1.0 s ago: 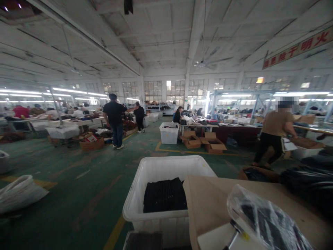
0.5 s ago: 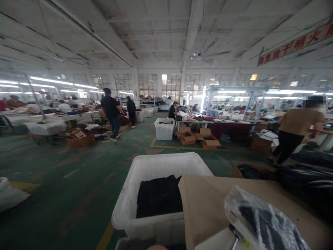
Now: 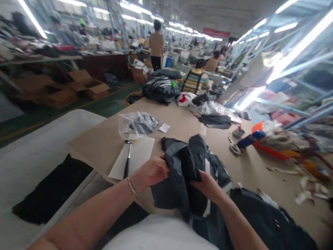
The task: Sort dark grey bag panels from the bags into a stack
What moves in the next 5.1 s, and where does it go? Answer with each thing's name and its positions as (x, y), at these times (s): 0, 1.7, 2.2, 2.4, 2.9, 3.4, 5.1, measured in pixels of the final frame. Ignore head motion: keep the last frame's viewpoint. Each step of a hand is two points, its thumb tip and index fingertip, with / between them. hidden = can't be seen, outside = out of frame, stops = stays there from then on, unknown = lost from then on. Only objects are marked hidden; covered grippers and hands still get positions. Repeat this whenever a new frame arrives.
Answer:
dark grey bag panel: (178, 177) (284, 214) (277, 199) (283, 213) (297, 249) outside outside
dark grey bag panel: hidden hidden (221, 181) (221, 181) (213, 180) (209, 177) (216, 216)
left hand: (166, 171)/(174, 165) (265, 175)/(259, 172) (201, 165)/(196, 163) (201, 177)/(197, 175) (221, 195)/(210, 187) (207, 185)/(205, 187) (205, 160)/(208, 161)
right hand: (190, 182)/(191, 180) (257, 180)/(248, 181) (296, 187)/(284, 191) unknown

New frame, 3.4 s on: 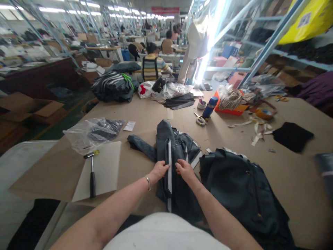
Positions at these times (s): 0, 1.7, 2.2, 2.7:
dark grey bag panel: (165, 158) (144, 198) (185, 168) (226, 177)
left hand: (170, 165)/(169, 169) (135, 148)/(136, 148) unknown
right hand: (176, 163)/(176, 161) (157, 166)/(153, 165) (196, 150)/(194, 146) unknown

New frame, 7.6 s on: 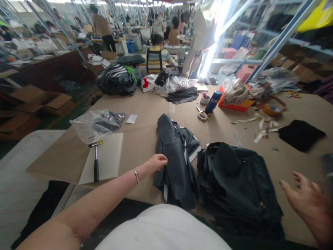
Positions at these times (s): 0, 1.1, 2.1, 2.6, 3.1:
dark grey bag panel: (173, 163) (161, 174) (141, 174) (138, 171) (145, 142)
left hand: (167, 163)/(167, 162) (161, 166)/(162, 164) (134, 158)/(136, 155) (127, 161)/(133, 155) (146, 151)/(147, 148)
right hand: (279, 180)/(283, 173) (170, 160)/(165, 162) (159, 154)/(157, 153) (153, 156)/(143, 165) (151, 154)/(150, 157)

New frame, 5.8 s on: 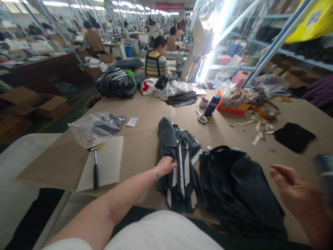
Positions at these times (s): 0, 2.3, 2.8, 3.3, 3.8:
dark grey bag panel: (169, 153) (170, 171) (189, 162) (238, 187) (238, 187)
left hand: (176, 166)/(173, 166) (175, 145)/(173, 146) unknown

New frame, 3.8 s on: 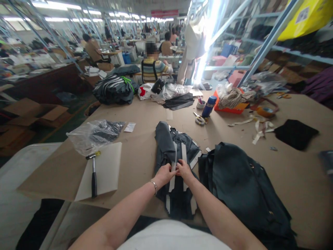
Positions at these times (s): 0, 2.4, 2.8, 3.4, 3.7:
dark grey bag panel: (166, 154) (152, 191) (225, 163) (243, 192) (243, 192)
right hand: (177, 164)/(177, 161) (166, 148)/(170, 150) (240, 141)/(243, 146) (210, 187)/(204, 182) (193, 170)/(195, 163)

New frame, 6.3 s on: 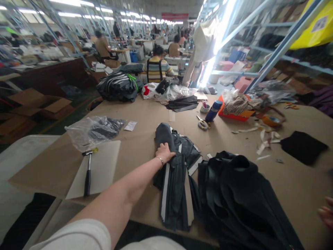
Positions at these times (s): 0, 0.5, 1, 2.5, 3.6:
dark grey bag panel: (164, 144) (166, 149) (159, 147) (145, 182) (140, 180)
left hand: (174, 153)/(167, 146) (165, 152)/(163, 152) (154, 150)/(158, 153) (152, 172)/(154, 168) (125, 159)/(125, 161)

